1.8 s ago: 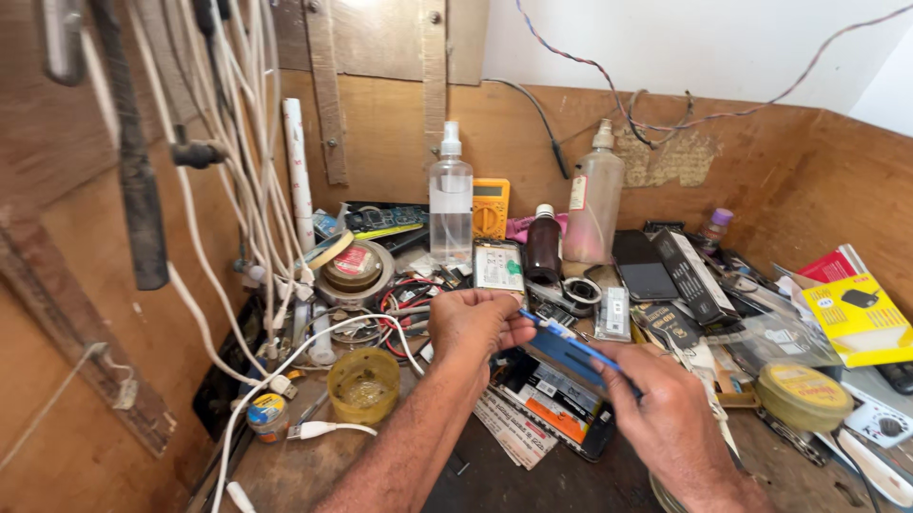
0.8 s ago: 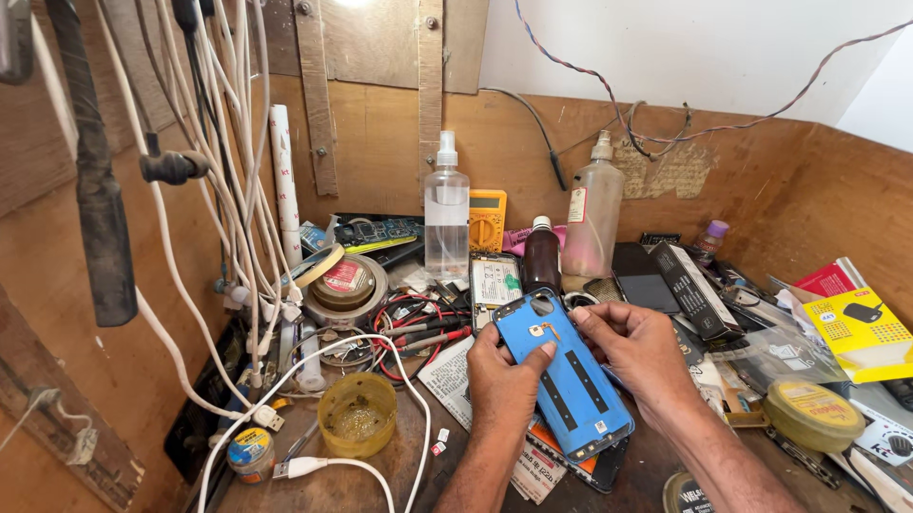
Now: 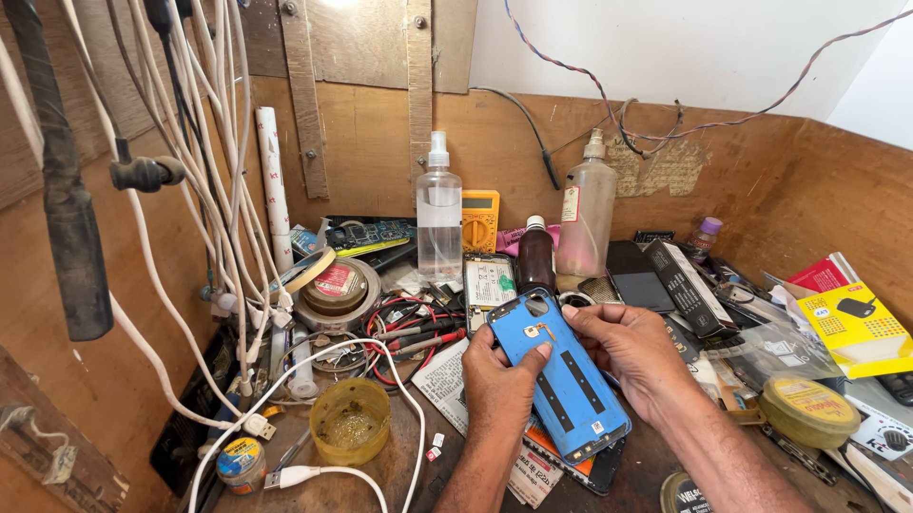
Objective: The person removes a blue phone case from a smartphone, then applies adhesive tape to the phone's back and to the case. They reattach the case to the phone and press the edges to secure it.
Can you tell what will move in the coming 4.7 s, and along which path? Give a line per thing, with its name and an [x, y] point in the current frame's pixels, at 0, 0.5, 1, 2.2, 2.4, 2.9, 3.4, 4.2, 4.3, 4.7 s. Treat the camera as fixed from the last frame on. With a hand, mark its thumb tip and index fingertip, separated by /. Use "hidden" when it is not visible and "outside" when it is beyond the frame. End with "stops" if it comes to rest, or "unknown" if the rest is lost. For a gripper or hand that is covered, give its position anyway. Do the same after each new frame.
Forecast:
blue phone back case: [559, 375] [558, 376] [558, 378] [558, 393] [553, 391] [548, 394] [549, 400] [554, 407] [553, 402] [556, 392]
left hand: [545, 348]/[527, 323] [545, 346]/[527, 321] [546, 349]/[529, 323] [538, 337]/[514, 321] [537, 338]/[514, 325] [534, 337]/[512, 324] [535, 343]/[515, 330] [539, 344]/[518, 332] [535, 343]/[513, 330] [527, 330]/[508, 319]
right hand: [574, 311]/[567, 322] [592, 320]/[585, 308] [594, 321]/[588, 308] [582, 367]/[574, 372] [578, 368]/[570, 372] [576, 364]/[569, 356] [568, 356]/[564, 323] [571, 345]/[563, 324] [586, 346]/[572, 335] [591, 363]/[574, 377]

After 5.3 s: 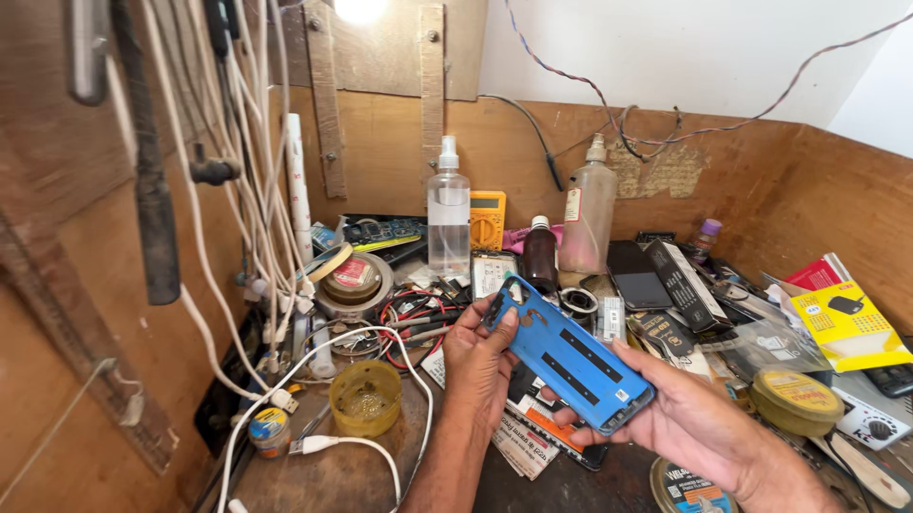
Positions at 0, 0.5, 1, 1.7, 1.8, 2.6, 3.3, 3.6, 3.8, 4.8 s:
blue phone back case: [569, 356] [536, 358] [529, 400] [539, 410] [539, 413] [549, 409] [563, 362] [539, 359] [529, 357] [531, 360]
black smartphone: [549, 420] [549, 420] [549, 420] [532, 431] [532, 432] [541, 422] [552, 371] [531, 365] [523, 364] [524, 367]
left hand: [514, 313]/[505, 297] [458, 337]/[444, 316] [455, 387]/[454, 358] [463, 403]/[466, 369] [464, 405]/[467, 369] [506, 374]/[480, 353] [497, 332]/[530, 328] [486, 327]/[533, 316] [481, 327]/[525, 320] [474, 323]/[516, 309]
right hand: [620, 336]/[557, 363] [569, 392]/[571, 370] [538, 448]/[542, 393] [553, 460]/[548, 399] [551, 463]/[547, 401] [564, 467]/[560, 407] [574, 410]/[571, 361] [549, 390]/[552, 351] [536, 392]/[543, 354] [536, 398]/[537, 355]

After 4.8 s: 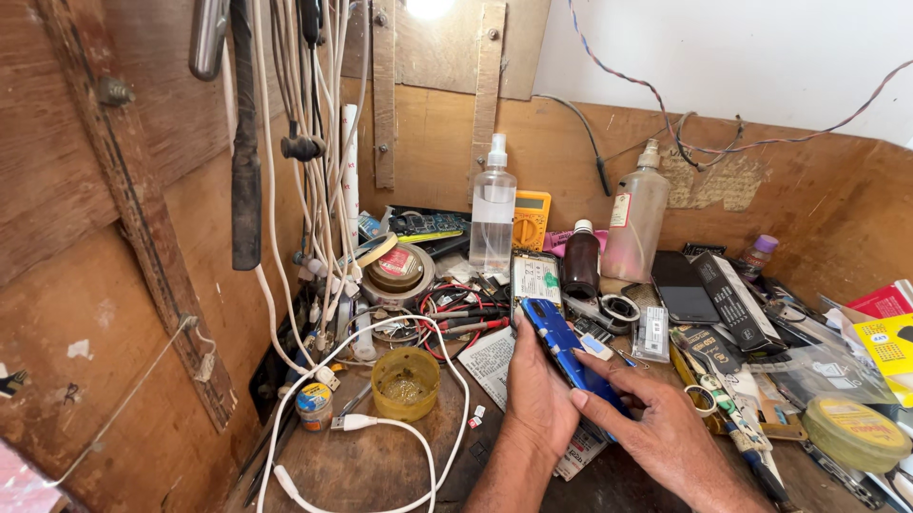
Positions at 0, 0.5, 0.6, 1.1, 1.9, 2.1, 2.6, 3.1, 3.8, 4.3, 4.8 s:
blue phone back case: [571, 359] [576, 369] [575, 361] [623, 338] [623, 335] [619, 340] [591, 345] [571, 341] [599, 350] [627, 337] [606, 337]
black smartphone: [562, 366] [572, 375] [571, 370] [611, 357] [606, 366] [605, 366] [584, 365] [566, 361] [591, 371] [612, 363] [599, 358]
left hand: [515, 317]/[558, 306] [550, 325]/[562, 311] [518, 311]/[561, 308] [532, 314]/[538, 298] [542, 319]/[549, 308] [540, 319]/[546, 310] [534, 312]/[540, 307] [527, 314]/[534, 312] [529, 312]/[532, 305] [549, 330]/[546, 317] [554, 314]/[552, 294]
right hand: [575, 397]/[577, 355] [605, 426]/[602, 368] [609, 413]/[608, 364] [636, 386]/[627, 368] [626, 365]/[619, 356] [623, 370]/[619, 355] [590, 370]/[605, 350] [570, 359]/[581, 347] [611, 385]/[616, 363] [643, 375]/[634, 364] [620, 366]/[631, 353]

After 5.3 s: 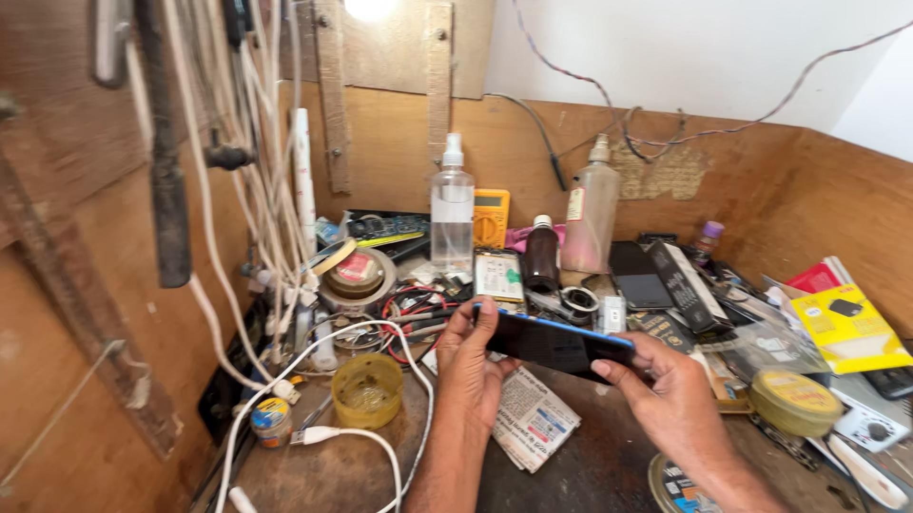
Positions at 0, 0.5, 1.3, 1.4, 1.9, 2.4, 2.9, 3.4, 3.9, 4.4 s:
blue phone back case: [556, 325] [570, 297] [542, 297] [542, 307] [522, 333] [516, 328] [521, 330] [529, 337] [557, 307] [596, 302]
black smartphone: [553, 343] [568, 323] [531, 319] [532, 327] [518, 352] [512, 346] [517, 349] [527, 355] [539, 329] [613, 339]
left hand: [486, 304]/[487, 305] [487, 297]/[492, 302] [495, 302]/[492, 283] [488, 302]/[494, 285] [469, 296]/[469, 301] [468, 301]/[472, 305] [447, 301]/[465, 308] [453, 297]/[467, 307] [519, 305]/[507, 285] [560, 343]/[571, 351]
right hand: [598, 366]/[598, 342] [607, 338]/[608, 326] [539, 331]/[559, 296] [546, 349]/[560, 330] [535, 366]/[544, 346] [522, 352]/[528, 331] [540, 362]/[544, 322] [568, 380]/[575, 355] [576, 363]/[575, 348] [670, 281]/[655, 282]

